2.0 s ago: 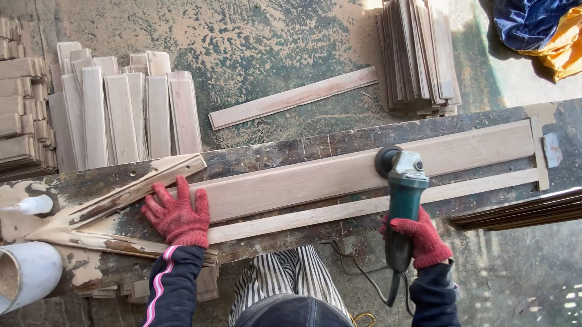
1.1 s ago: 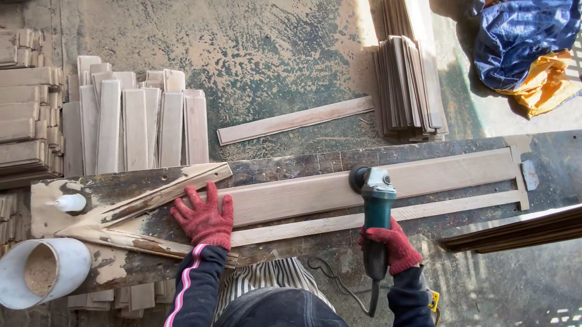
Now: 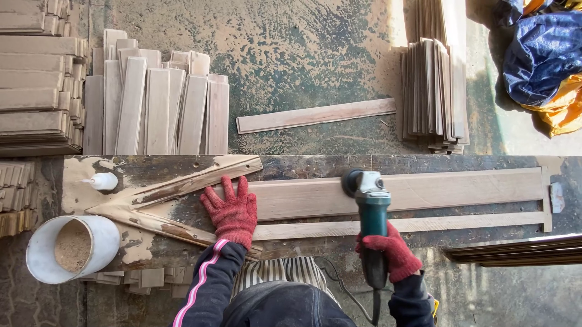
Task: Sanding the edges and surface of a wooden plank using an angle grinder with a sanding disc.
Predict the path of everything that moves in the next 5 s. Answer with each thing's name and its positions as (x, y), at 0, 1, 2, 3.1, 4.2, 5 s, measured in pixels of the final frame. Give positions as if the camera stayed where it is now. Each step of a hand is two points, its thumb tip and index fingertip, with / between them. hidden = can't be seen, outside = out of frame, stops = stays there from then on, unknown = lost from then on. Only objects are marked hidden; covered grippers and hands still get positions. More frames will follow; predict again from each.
teal angle grinder: (373, 218) (321, 235) (326, 236) (398, 267) (372, 235) (394, 222)
long wide wooden plank: (382, 193) (379, 191) (382, 188) (339, 194) (359, 196) (361, 195)
left hand: (254, 195)/(243, 179) (241, 208)/(245, 185) (226, 226)/(241, 190) (308, 184)/(303, 173) (289, 175)/(279, 155) (289, 177)/(279, 157)
right hand: (366, 241)/(364, 222) (315, 273)/(314, 237) (320, 272)/(320, 237) (386, 292)/(385, 269) (358, 252)/(363, 232) (383, 236)/(385, 218)

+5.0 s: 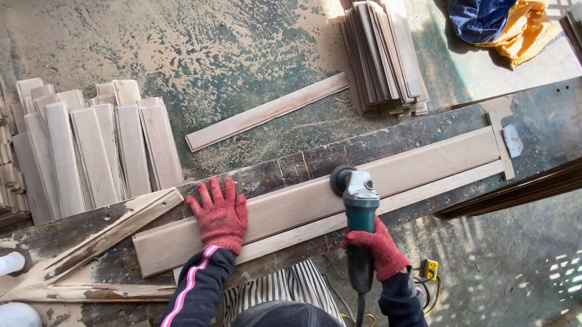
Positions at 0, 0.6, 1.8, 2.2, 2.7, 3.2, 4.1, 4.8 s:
teal angle grinder: (360, 219) (347, 225) (413, 201) (349, 228) (367, 230) (410, 211) (348, 232) (362, 221)
right hand: (350, 238)/(352, 216) (338, 249)/(338, 224) (403, 213)/(407, 203) (341, 254)/(341, 225) (358, 252)/(357, 224) (397, 228)/(403, 215) (338, 255)/(340, 228) (356, 244)/(354, 219)

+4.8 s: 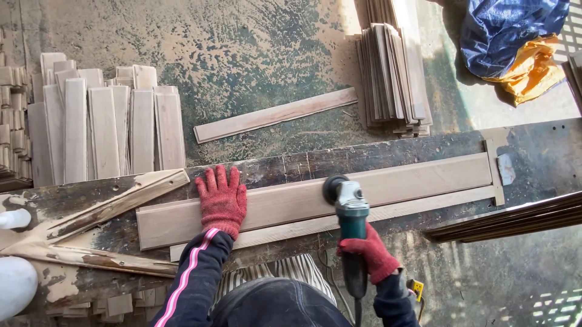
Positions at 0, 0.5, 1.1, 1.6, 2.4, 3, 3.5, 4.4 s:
teal angle grinder: (352, 225) (343, 227) (351, 235) (350, 234) (313, 231) (334, 234) (277, 239) (333, 228)
long wide wooden plank: (320, 198) (311, 200) (311, 200) (312, 200) (305, 203) (311, 204) (319, 199) (327, 197)
left hand: (243, 187)/(232, 168) (246, 185)/(235, 167) (249, 186)/(237, 168) (248, 186)/(237, 168) (247, 189)/(238, 170) (194, 218)/(171, 201) (192, 219)/(172, 201) (202, 229)/(183, 199)
right hand: (343, 246)/(344, 223) (336, 246)/(335, 223) (341, 255)/(341, 232) (340, 256)/(341, 234) (306, 252)/(307, 227) (328, 250)/(326, 237) (272, 268)/(273, 239) (328, 245)/(327, 231)

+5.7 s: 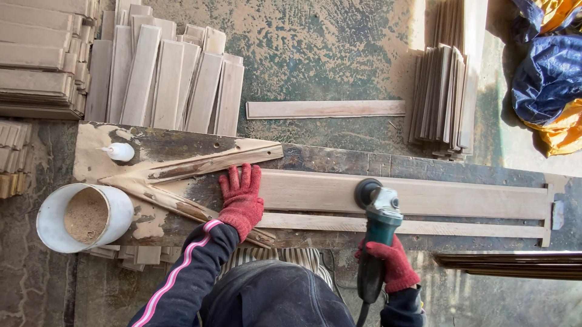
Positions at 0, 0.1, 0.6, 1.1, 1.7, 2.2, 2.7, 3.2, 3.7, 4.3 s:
teal angle grinder: (379, 232) (360, 234) (355, 233) (405, 240) (309, 225) (418, 220) (404, 220) (318, 226) (391, 229) (323, 211)
long wide wooden plank: (393, 196) (395, 196) (395, 193) (397, 197) (398, 193) (395, 195) (398, 183) (395, 175) (395, 178) (394, 173)
left hand: (260, 200)/(255, 168) (260, 200)/(255, 167) (259, 199)/(255, 167) (260, 200)/(256, 168) (245, 203)/(257, 172) stops
right hand: (370, 247)/(367, 232) (351, 255)/(352, 232) (344, 254)/(347, 232) (398, 254)/(395, 233) (303, 253)/(302, 223) (411, 231)/(406, 214) (396, 233)/(394, 218) (310, 255)/(310, 224) (385, 245)/(379, 233) (309, 236)/(316, 208)

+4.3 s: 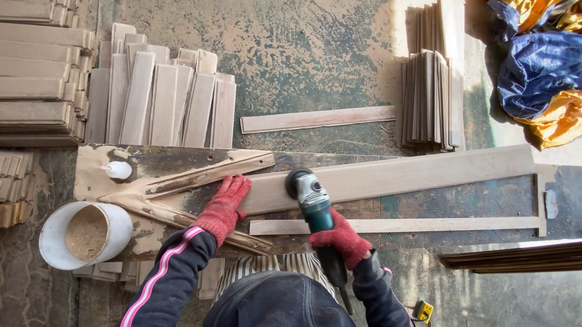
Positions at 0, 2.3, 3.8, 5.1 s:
teal angle grinder: (318, 218) outside (464, 289) hidden
long wide wooden plank: (387, 177) (483, 131) (290, 156) (347, 174)
left hand: (241, 215)/(247, 184) (470, 162)/(458, 155) (322, 167)/(318, 173) (390, 186)/(371, 159)
right hand: (306, 244)/(311, 216) outside/(399, 325) (457, 304)/(450, 279) unknown

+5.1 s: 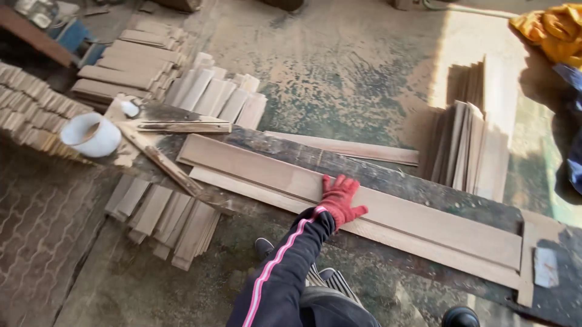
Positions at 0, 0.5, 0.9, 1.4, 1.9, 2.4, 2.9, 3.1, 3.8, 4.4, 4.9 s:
teal angle grinder: hidden hidden hidden (256, 208) (285, 207) (290, 210) (281, 204) (278, 203) (264, 195) (252, 190) (238, 183)
long wide wooden plank: (341, 199) (350, 199) (328, 188) (303, 193) stops
left hand: (367, 208)/(356, 181) (190, 171)/(191, 164) (184, 166)/(178, 156) (251, 211)/(264, 205) (282, 228)/(290, 218) (283, 230)/(294, 218) (277, 223)/(287, 211) (274, 222)/(286, 210) (261, 213)/(272, 202) (249, 206)/(260, 196) (235, 198)/(246, 189)

